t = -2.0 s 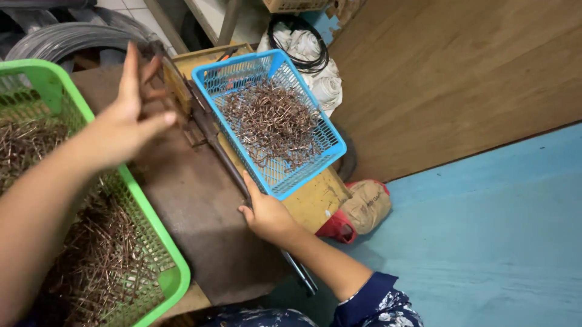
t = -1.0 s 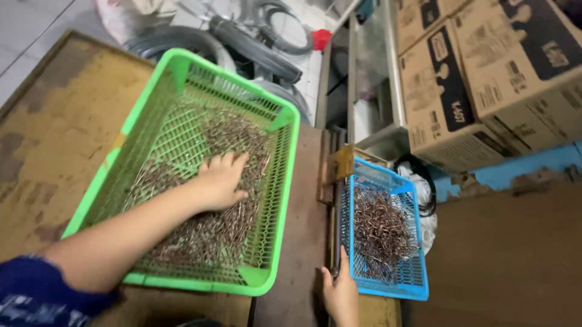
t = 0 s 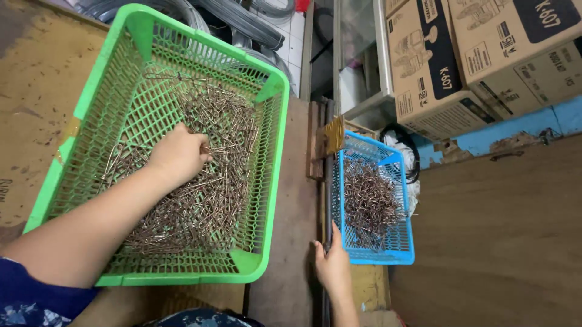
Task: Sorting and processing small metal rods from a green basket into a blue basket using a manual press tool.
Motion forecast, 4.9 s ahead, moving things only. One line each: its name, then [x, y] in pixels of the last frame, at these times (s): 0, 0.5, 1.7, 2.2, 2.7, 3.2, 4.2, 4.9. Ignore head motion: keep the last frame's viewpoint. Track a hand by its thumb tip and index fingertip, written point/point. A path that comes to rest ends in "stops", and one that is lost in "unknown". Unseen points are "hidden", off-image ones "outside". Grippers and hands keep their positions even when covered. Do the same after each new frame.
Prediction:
metal press lever: [327, 227] [327, 226] [326, 226] [324, 226] [326, 220] [345, 220] [340, 221] [339, 219]
bent copper-colored rod: hidden [206, 135] [222, 144] [221, 145] [252, 143] [282, 146] [318, 150] [320, 150]
left hand: [212, 158]/[206, 152] [210, 139]/[209, 135] [222, 155]/[228, 149] [211, 151]/[217, 140] [235, 148]/[239, 139] [289, 144]/[292, 140] [305, 150]/[308, 148] [305, 152]/[308, 149]
right hand: [317, 243]/[333, 223] [317, 242]/[332, 223] [315, 243]/[331, 224] [315, 244]/[330, 224] [312, 249]/[334, 217] [337, 253]/[351, 214] [331, 252]/[343, 217] [329, 250]/[342, 217]

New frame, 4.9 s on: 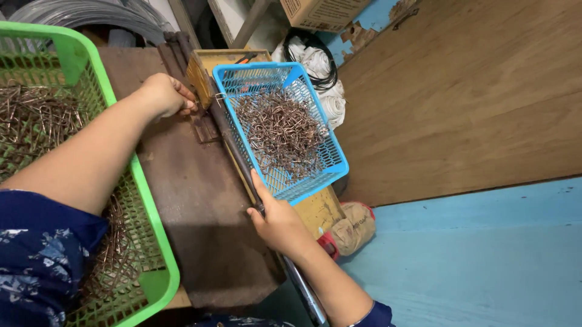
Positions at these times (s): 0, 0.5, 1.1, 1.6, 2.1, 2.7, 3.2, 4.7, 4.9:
left hand: [194, 107]/[196, 102] [275, 153]/[279, 130] [287, 166]/[286, 139] [281, 175]/[274, 157] [279, 173]/[276, 155] [223, 122]/[207, 93] [188, 109]/[187, 106] [159, 121]/[151, 127] [205, 104]/[195, 71]
right hand: [251, 214]/[252, 171] [250, 211]/[255, 182] [248, 210]/[259, 194] [248, 208]/[257, 199] [249, 210]/[258, 197] [249, 210]/[253, 176] [250, 217]/[248, 174] stops

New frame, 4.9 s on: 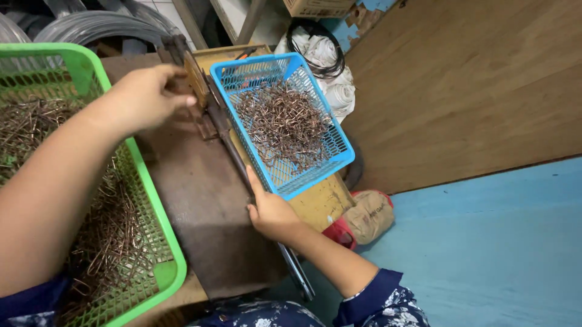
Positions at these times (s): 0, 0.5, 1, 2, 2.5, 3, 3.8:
left hand: [195, 102]/[184, 70] [184, 152]/[179, 134] [138, 147]/[127, 134] [101, 172]/[18, 157] [79, 163]/[17, 153] [16, 150]/[11, 153] [67, 151]/[65, 144]

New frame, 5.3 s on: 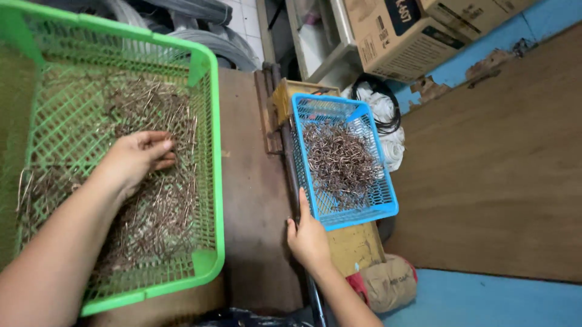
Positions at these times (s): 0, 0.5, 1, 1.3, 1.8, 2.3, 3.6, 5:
metal press lever: [296, 196] [310, 188] [314, 185] [310, 188] [303, 193] [300, 194] [297, 203] [316, 185]
bent copper-colored rod: [173, 144] [229, 131] [267, 122] [273, 123] [283, 121] hidden hidden hidden
left hand: [171, 146]/[170, 136] [246, 131]/[241, 130] [263, 125]/[263, 125] [269, 124]/[268, 121] [272, 125]/[269, 121] [315, 132]/[315, 121] [329, 194]/[332, 173] [254, 125]/[255, 124]
right hand: [290, 221]/[303, 189] [306, 224]/[315, 181] [308, 221]/[317, 179] [305, 224]/[314, 185] [297, 227]/[307, 189] [296, 228]/[305, 192] [292, 225]/[305, 209] [312, 223]/[320, 178]

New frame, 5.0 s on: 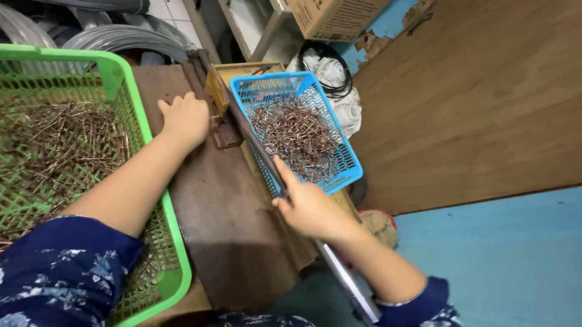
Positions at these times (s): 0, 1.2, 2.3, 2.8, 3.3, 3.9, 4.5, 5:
metal press lever: [271, 166] [256, 179] [263, 167] [262, 170] [261, 172] stops
left hand: [197, 117]/[199, 116] [211, 134]/[203, 107] [136, 184]/[74, 136] [137, 181]/[70, 141] [124, 187]/[72, 152] [107, 164]/[69, 145] [103, 169]/[103, 167] [120, 156]/[122, 152]
right hand: [276, 204]/[275, 158] [259, 212]/[264, 174] [265, 197]/[269, 162] [263, 198]/[266, 163] stops

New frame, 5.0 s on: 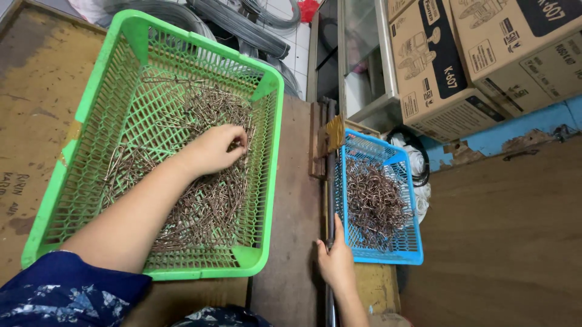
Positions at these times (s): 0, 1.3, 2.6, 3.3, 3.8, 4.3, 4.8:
metal press lever: [330, 221] [331, 222] [364, 216] [340, 219] [336, 222] [335, 229] [330, 231]
bent copper-colored rod: [244, 145] [244, 151] [311, 150] [329, 152] [346, 155] [346, 155] hidden
left hand: [245, 151]/[246, 148] [240, 149]/[246, 147] [294, 142]/[292, 143] [312, 156]/[312, 152] [332, 159]/[335, 141] [372, 226]/[370, 200] [365, 229]/[369, 207]
right hand: [320, 242]/[337, 214] [321, 243]/[338, 215] [356, 247]/[366, 211] [333, 252]/[346, 220] [328, 252]/[343, 221] [322, 255]/[340, 227] [325, 254]/[338, 234]

